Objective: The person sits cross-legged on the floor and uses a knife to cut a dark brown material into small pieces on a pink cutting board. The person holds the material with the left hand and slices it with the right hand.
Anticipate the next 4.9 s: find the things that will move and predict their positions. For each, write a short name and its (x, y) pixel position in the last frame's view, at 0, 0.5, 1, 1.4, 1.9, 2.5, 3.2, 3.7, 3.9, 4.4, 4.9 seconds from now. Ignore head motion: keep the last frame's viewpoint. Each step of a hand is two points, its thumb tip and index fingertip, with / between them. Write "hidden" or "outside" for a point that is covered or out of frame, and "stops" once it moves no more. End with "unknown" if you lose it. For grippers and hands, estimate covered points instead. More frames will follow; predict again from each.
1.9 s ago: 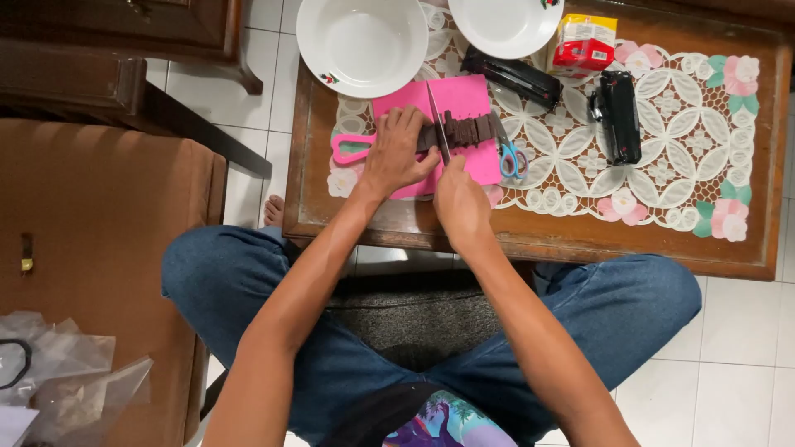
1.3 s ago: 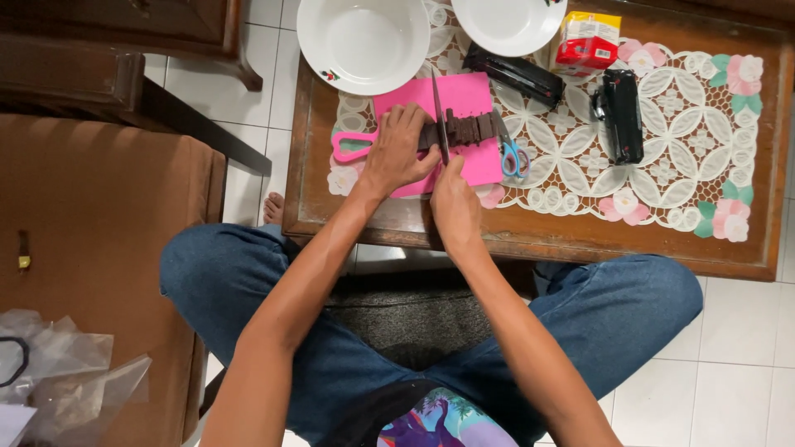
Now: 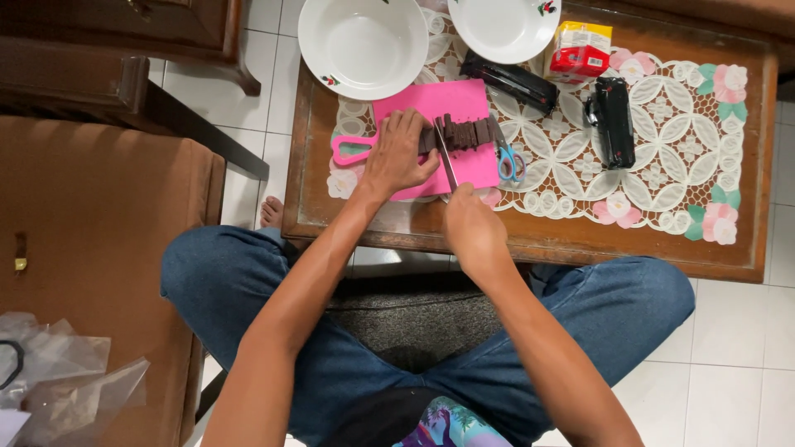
kitchen knife: (447, 164) (443, 150) (440, 144) (440, 142) (449, 171) (444, 152) (439, 139) (437, 127) (439, 138) (445, 160) (442, 152)
right hand: (460, 212)/(464, 210) (456, 194)/(459, 192) (447, 188)/(453, 188) (443, 184)/(452, 180) (459, 213)/(465, 215) (449, 194)/(456, 191) (443, 179)/(450, 179) (440, 167)/(447, 168) (441, 179)/(450, 176) (451, 201)/(458, 200) (444, 191)/(451, 191)

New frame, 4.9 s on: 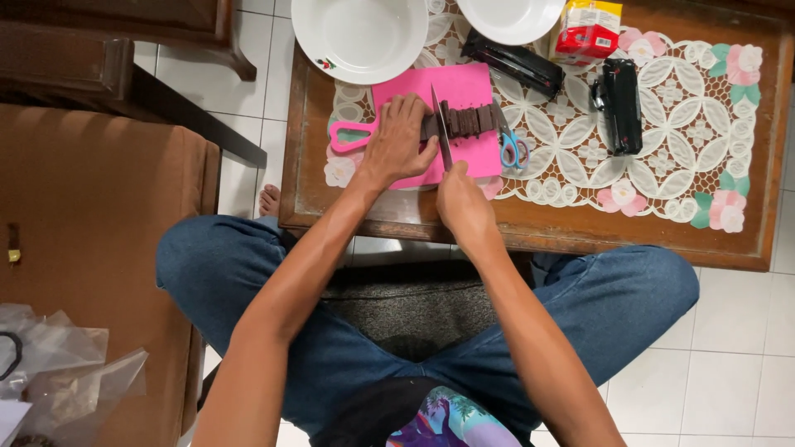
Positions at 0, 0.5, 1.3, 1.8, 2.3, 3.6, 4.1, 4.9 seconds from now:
kitchen knife: (443, 138) (435, 113) (450, 171) (460, 189) (455, 167) (447, 135) (441, 131) (443, 129)
right hand: (445, 178)/(452, 178) (442, 155)/(449, 149) (458, 217)/(472, 205) (472, 228)/(486, 237) (466, 206)/(475, 213) (454, 179)/(461, 183) (448, 170)/(455, 176) (452, 168)/(456, 174)

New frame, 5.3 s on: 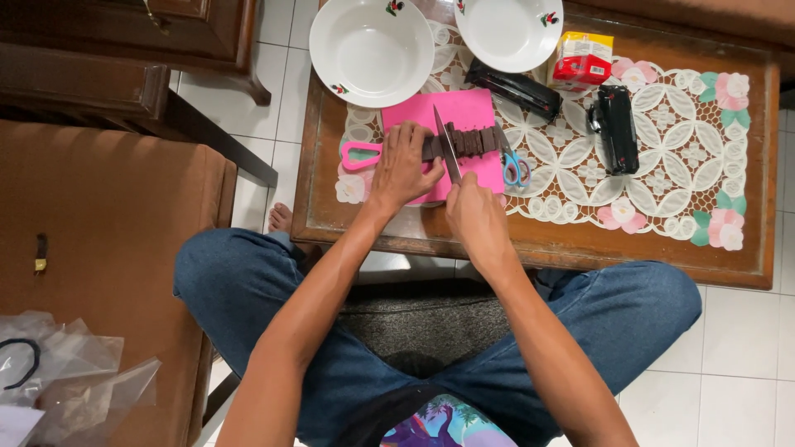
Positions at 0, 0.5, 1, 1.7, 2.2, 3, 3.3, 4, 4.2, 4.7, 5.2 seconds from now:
kitchen knife: (448, 153) (449, 155) (450, 166) (447, 162) (443, 146) (442, 135) (443, 144) (453, 176) (451, 172) (446, 160) (442, 147)
right hand: (455, 192)/(461, 196) (457, 194)/(463, 195) (462, 205)/(471, 213) (457, 201)/(465, 204) (451, 184)/(456, 192) (445, 173)/(451, 181) (448, 179)/(456, 183) (462, 214)/(470, 222) (462, 212)/(470, 220) (455, 199)/(460, 207) (448, 186)/(454, 192)

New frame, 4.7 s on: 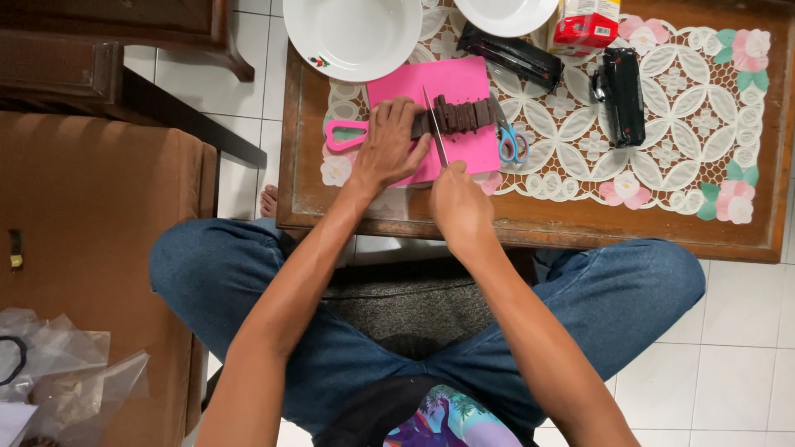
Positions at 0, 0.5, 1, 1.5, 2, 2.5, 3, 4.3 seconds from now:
kitchen knife: (437, 137) (433, 123) (431, 114) (436, 133) (445, 159) (441, 150) (434, 129) (436, 136)
right hand: (448, 179)/(454, 186) (441, 164)/(447, 171) (435, 159)/(441, 165) (441, 174)/(448, 179) (458, 197)/(465, 207) (450, 194)/(457, 201) (444, 172)/(448, 176) (442, 178)/(450, 186)

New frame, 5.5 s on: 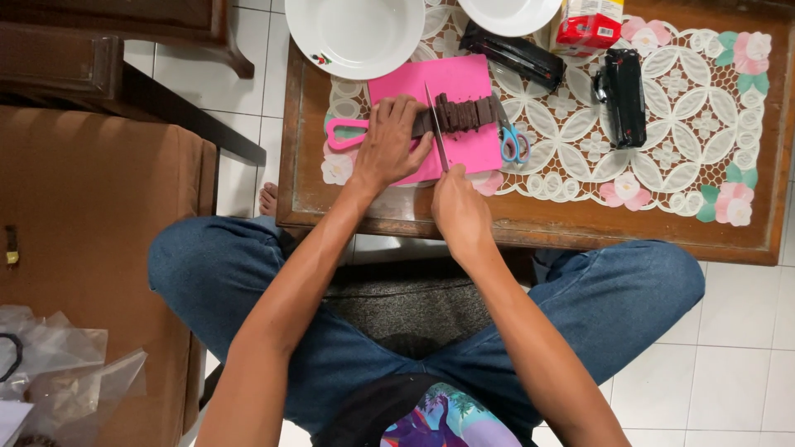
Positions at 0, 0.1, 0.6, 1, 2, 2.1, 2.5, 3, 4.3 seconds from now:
kitchen knife: (439, 137) (437, 133) (434, 118) (433, 112) (441, 142) (442, 144) (441, 141) (433, 118) (439, 136)
right hand: (446, 179)/(451, 187) (444, 175)/(450, 183) (440, 159)/(447, 163) (437, 149)/(444, 155) (448, 183)/(457, 189) (451, 188)/(458, 194) (450, 184)/(457, 189) (442, 161)/(449, 162) (444, 179)/(451, 186)

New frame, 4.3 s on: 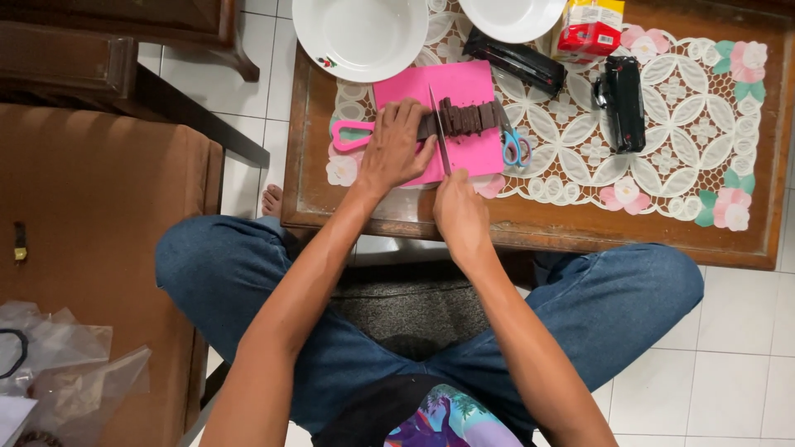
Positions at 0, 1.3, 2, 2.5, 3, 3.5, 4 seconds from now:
right hand: (446, 181)/(453, 188) (446, 163)/(452, 164) (441, 164)/(450, 166) (448, 191)/(457, 198) (449, 184)/(452, 192) (445, 176)/(450, 183) (443, 167)/(449, 170)

